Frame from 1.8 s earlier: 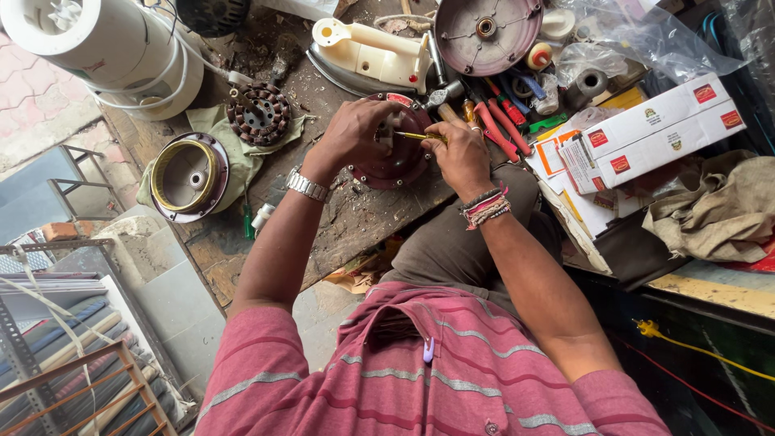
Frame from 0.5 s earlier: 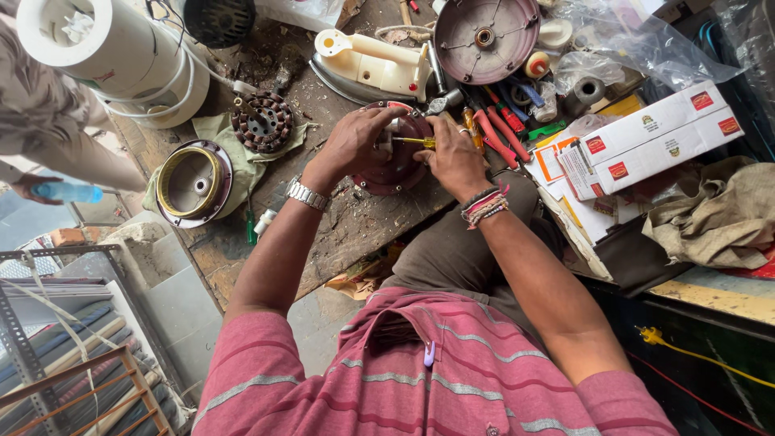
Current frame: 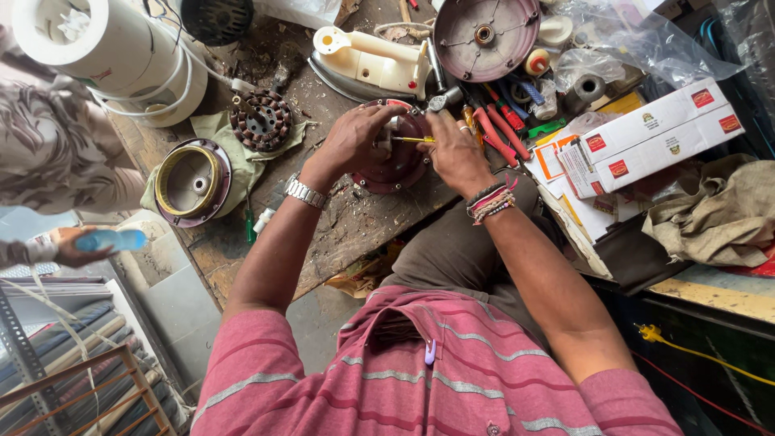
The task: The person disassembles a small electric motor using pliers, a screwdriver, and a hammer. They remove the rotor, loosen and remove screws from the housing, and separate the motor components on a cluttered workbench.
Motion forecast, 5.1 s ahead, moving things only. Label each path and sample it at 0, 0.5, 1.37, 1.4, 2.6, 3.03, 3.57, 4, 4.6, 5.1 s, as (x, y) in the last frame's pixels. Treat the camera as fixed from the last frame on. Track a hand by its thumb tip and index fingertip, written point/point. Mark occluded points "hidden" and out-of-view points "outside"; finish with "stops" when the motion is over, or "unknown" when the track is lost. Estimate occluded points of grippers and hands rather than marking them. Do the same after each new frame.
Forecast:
maroon round motor housing: (390, 149) (387, 149) (401, 146) (400, 146) (376, 132) stops
small yellow screwdriver: (424, 140) (422, 142) (446, 159) (446, 156) (419, 135) (414, 133) (414, 132) (414, 131) (413, 133) (411, 138)
white capacitor with plastic bracket: (384, 142) (383, 148) hidden hidden (374, 122) (371, 122) (371, 125) (372, 124) (371, 124) (369, 132)
left hand: (382, 155)/(404, 109) (382, 154)/(405, 129) (410, 152)/(413, 145) (410, 153)/(413, 146) (370, 133)/(386, 102) (368, 133)/(386, 103) (367, 131)/(385, 108) (368, 133)/(387, 106) (370, 133)/(385, 106) (371, 137)/(389, 118)
right hand: (420, 143)/(431, 120) (420, 146)/(427, 131) (442, 161)/(449, 149) (442, 161)/(449, 148) (421, 136)/(423, 130) (414, 136)/(417, 127) (415, 135)/(416, 125) (420, 126)/(418, 126) (429, 122)/(428, 120) (416, 139)/(417, 130)

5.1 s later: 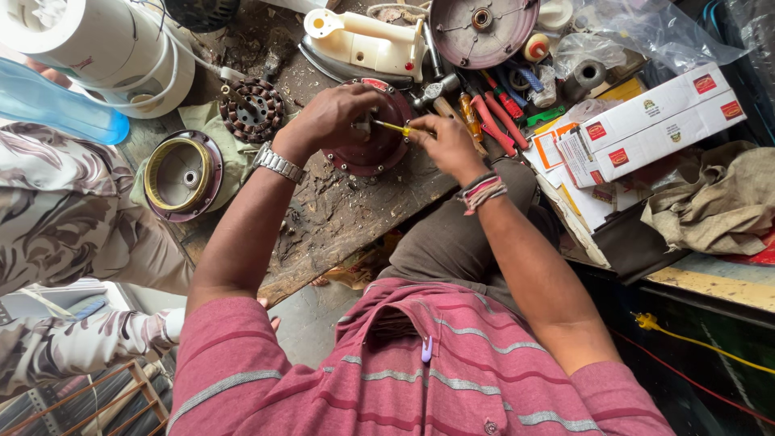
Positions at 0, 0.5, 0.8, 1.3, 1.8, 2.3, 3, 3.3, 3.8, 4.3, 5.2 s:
maroon round motor housing: (367, 128) (382, 133) (395, 142) stops
small yellow screwdriver: (407, 131) (437, 164) (450, 152) (432, 139) hidden hidden hidden hidden (453, 118) (452, 173) (523, 108)
white capacitor with plastic bracket: (363, 125) (381, 130) (395, 140) (394, 140) (392, 138) (394, 136) (394, 135) (396, 128) (400, 116) (275, 156) (297, 168)
left hand: (366, 130)/(384, 110) (385, 132)/(388, 121) (395, 143)/(405, 129) (399, 146)/(415, 129) (399, 148)/(406, 123) (401, 146)/(405, 117) (396, 149)/(406, 122) (394, 145)/(406, 118) (417, 121)/(418, 103) (285, 148)/(275, 144) (398, 132)/(392, 123)
right hand: (412, 132)/(413, 122) (439, 168)/(442, 157) (450, 160)/(453, 148) (425, 136)/(433, 131) (399, 114)/(418, 114) (396, 113)/(414, 105) (410, 125)/(418, 118) (383, 143)/(389, 129) (452, 132)/(460, 120) (447, 185)/(453, 172) (517, 125)/(522, 108)

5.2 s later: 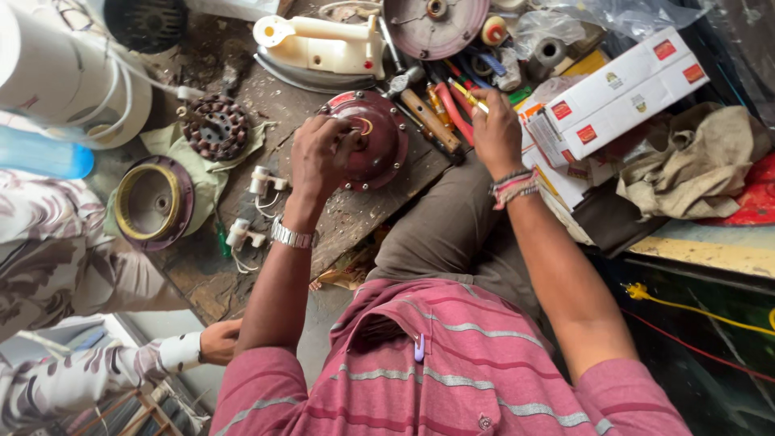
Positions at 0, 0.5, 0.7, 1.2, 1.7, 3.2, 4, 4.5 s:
small yellow screwdriver: (470, 97) (445, 101) stops
red-handled pliers: (457, 111) (440, 111) (439, 110) (448, 108) (439, 175) (370, 167) (451, 166) (464, 113)
left hand: (356, 136)/(348, 127) (349, 142)/(344, 125) (349, 152)/(341, 139) (341, 156)/(340, 146) (346, 165)/(343, 148) (339, 166)/(336, 161) (213, 68)/(213, 70) (300, 121)/(287, 112)
right hand: (475, 111)/(477, 94) (444, 126)/(454, 111) (445, 127)/(456, 109) (458, 105)/(467, 106) (437, 194)/(441, 185) (380, 186)/(397, 170) (448, 186)/(452, 181) (460, 139)/(473, 112)

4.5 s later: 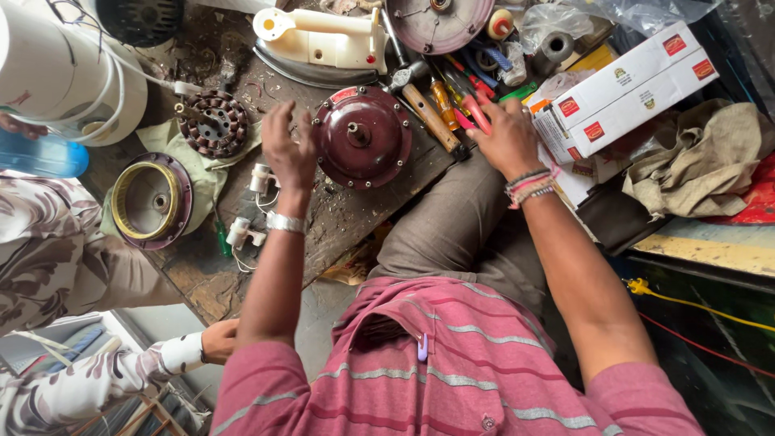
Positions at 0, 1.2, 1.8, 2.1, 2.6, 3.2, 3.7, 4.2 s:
red-handled pliers: (476, 109) (475, 125) stops
large black-handled screwdriver: (451, 145) (512, 122) (458, 89) (430, 78) (412, 80) (406, 72) (408, 76) (401, 66)
left hand: (307, 113)/(294, 103) (384, 135)/(361, 90) (384, 126)/(362, 95) (383, 124)/(362, 94) (385, 123)/(362, 93) (384, 121)/(362, 92) (381, 118)/(361, 90) (382, 122)/(374, 91)
right hand: (469, 136)/(484, 108) (497, 130)/(524, 99) (434, 101)/(465, 52) (412, 87)/(439, 41) (399, 98)/(406, 53) (389, 93)/(394, 44) (404, 53)/(399, 52) (374, 79)/(381, 87)

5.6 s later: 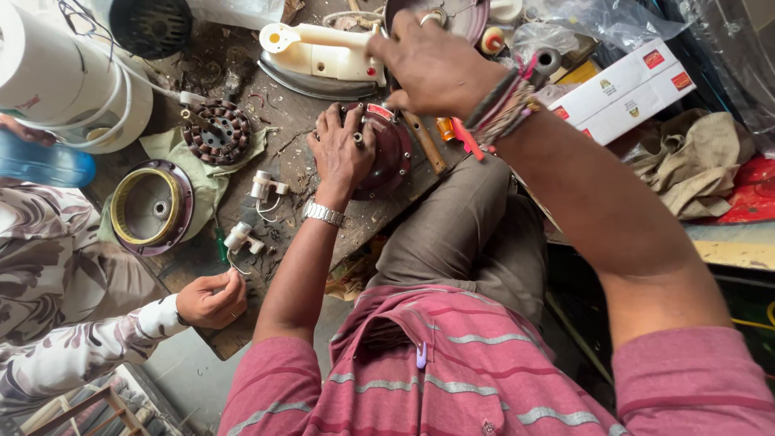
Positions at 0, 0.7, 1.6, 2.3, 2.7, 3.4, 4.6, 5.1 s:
large black-handled screwdriver: hidden hidden hidden (432, 75) (458, 92) (440, 93) (417, 91) (428, 78)
left hand: (369, 127)/(357, 107) (367, 127)/(355, 107) (368, 127)/(338, 88) (378, 156)/(332, 99) (375, 134)/(325, 99) (376, 128)/(329, 90) stops
right hand: (377, 90)/(374, 49) (375, 79)/(354, 52) (373, 80)/(389, 51) (434, 85)/(428, 35) (446, 109)/(453, 61) (434, 108)/(433, 64) (401, 107)/(393, 87) (407, 56)/(408, 68)

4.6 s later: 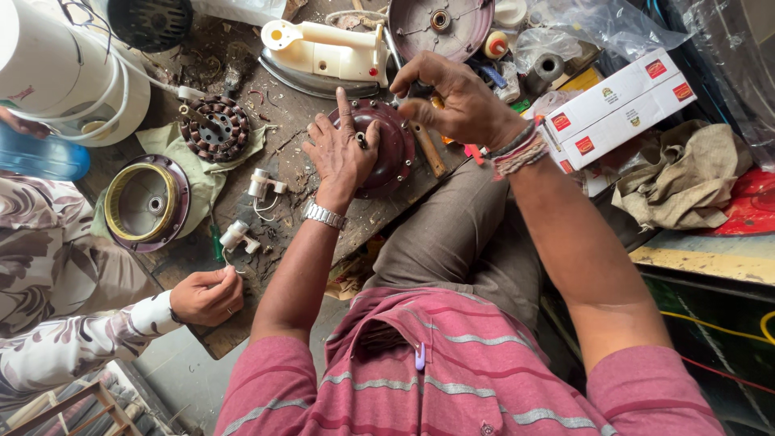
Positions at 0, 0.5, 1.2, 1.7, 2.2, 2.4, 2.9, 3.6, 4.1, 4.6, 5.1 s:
large black-handled screwdriver: (421, 92) (431, 79) (433, 80) (415, 90) (410, 94) (413, 79) (424, 56) (432, 91) (412, 96) (425, 65) (475, 73)
left hand: (375, 130)/(335, 88) (374, 129)/(334, 86) (366, 126)/(332, 88) (368, 123)/(333, 87) (370, 124)/(334, 88) (368, 125)/(333, 88) (370, 121)/(334, 81) (367, 125)/(336, 85) (368, 126)/(337, 86) (368, 121)/(335, 81) (370, 122)/(320, 81)
right hand: (405, 107)/(397, 86) (412, 56)/(412, 68) (426, 52)/(426, 70) (392, 73)/(400, 88) (387, 77)/(391, 92) (401, 51)/(399, 69) (413, 47)/(412, 64) (428, 65)/(428, 79) (392, 77)/(398, 92) (411, 58)/(415, 75) (460, 54)/(460, 69)

